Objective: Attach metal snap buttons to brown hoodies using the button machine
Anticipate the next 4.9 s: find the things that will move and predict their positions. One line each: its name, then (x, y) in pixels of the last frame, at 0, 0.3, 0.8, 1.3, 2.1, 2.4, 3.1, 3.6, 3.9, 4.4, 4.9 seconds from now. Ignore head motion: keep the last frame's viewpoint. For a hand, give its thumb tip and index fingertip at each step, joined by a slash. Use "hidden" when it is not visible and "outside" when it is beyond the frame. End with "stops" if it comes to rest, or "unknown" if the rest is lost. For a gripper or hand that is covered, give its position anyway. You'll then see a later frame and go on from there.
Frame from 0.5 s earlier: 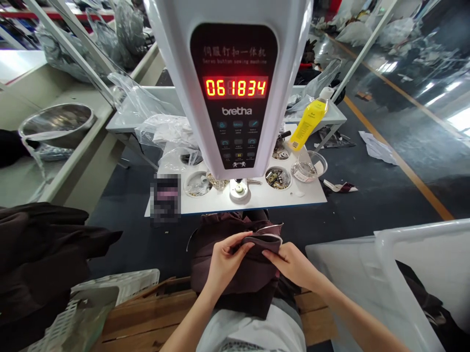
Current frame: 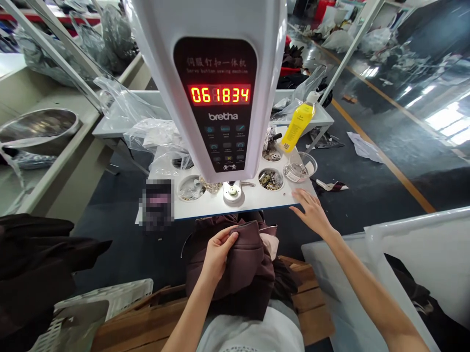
brown hoodie: (236, 266) (237, 266) (237, 266) (236, 266) (236, 265) (235, 265) (237, 262) (235, 261) (232, 253) (234, 249) (234, 246)
small white chalk piece: (294, 200) (296, 204) (262, 226) (259, 234) (260, 234) (258, 233) (286, 200) (294, 191) stops
left hand: (238, 233)/(238, 225) (239, 233)/(239, 226) (238, 237)/(237, 230) (237, 237)/(236, 230) (238, 237)/(237, 229) (237, 236)/(236, 228) (229, 232)/(226, 231) (227, 214)/(230, 217) (226, 201)/(225, 210) (227, 192)/(224, 202) (226, 189)/(222, 197)
right hand: (293, 206)/(292, 193) (298, 208)/(294, 204) (270, 230)/(262, 229) (264, 236)/(257, 232) (264, 235)/(259, 231) (264, 236)/(257, 233) (283, 203)/(278, 196) (248, 208)/(246, 209) (244, 199)/(243, 200) (238, 190)/(240, 194) (240, 187)/(240, 189)

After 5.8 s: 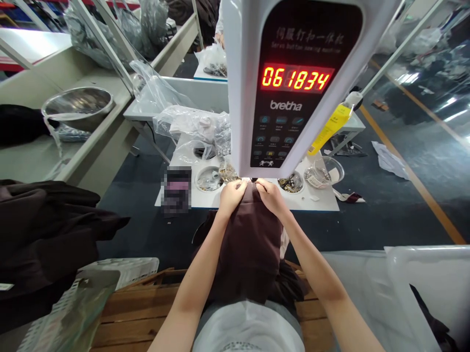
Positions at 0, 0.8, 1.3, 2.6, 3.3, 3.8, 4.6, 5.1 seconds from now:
brown hoodie: (250, 249) (251, 252) (250, 253) (264, 266) (252, 265) (253, 263) (255, 257) (248, 264)
left hand: (246, 180)/(244, 192) (247, 181)/(239, 193) (246, 182)/(240, 194) (245, 266)/(247, 275) (244, 283)/(239, 291) (236, 286)/(241, 295) (240, 264)/(245, 272) (200, 281)/(199, 287)
right hand: (259, 185)/(251, 186) (258, 184)/(259, 187) (259, 185)/(260, 188) (299, 265)/(296, 276) (285, 287)/(282, 296) (271, 304)/(270, 279) (282, 265)/(284, 271) (286, 256)/(273, 250)

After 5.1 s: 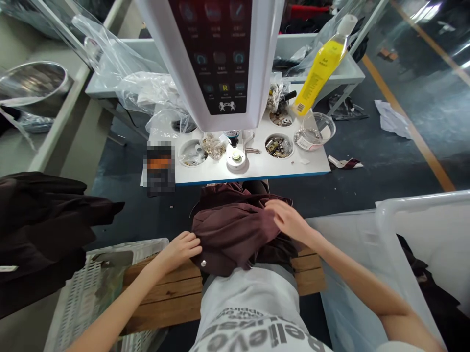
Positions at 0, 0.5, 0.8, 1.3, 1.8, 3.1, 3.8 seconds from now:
brown hoodie: (241, 230) (241, 227) (251, 230) (242, 229) (234, 253) (153, 297) (153, 297)
left hand: (198, 249)/(198, 253) (218, 221)/(218, 218) (228, 242)/(219, 211) (221, 208)/(217, 215) (217, 300)/(196, 292) outside (97, 251)/(109, 228)
right hand: (276, 219)/(264, 214) (256, 199)/(259, 200) (275, 186)/(275, 190) (271, 202)/(272, 193) (245, 204)/(242, 190) (246, 285)/(251, 221) (135, 314)/(199, 295)

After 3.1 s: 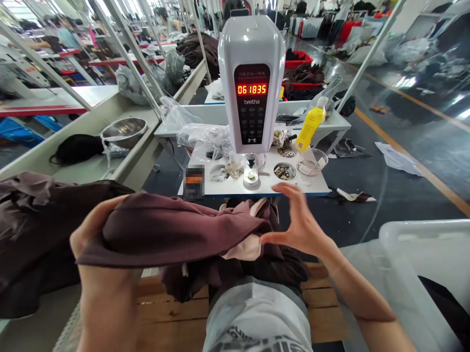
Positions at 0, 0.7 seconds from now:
left hand: (143, 213)/(138, 196) (177, 208)/(178, 203)
right hand: (258, 242)/(263, 197) (211, 218)/(233, 230)

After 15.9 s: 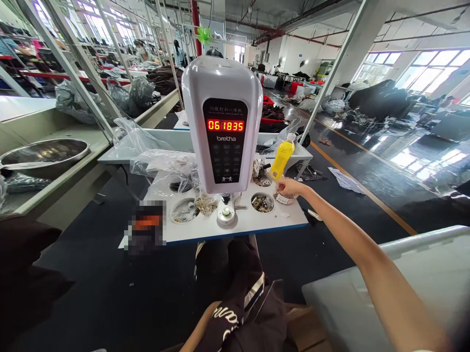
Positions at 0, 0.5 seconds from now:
right hand: (283, 193)/(281, 192) (269, 220)/(272, 217)

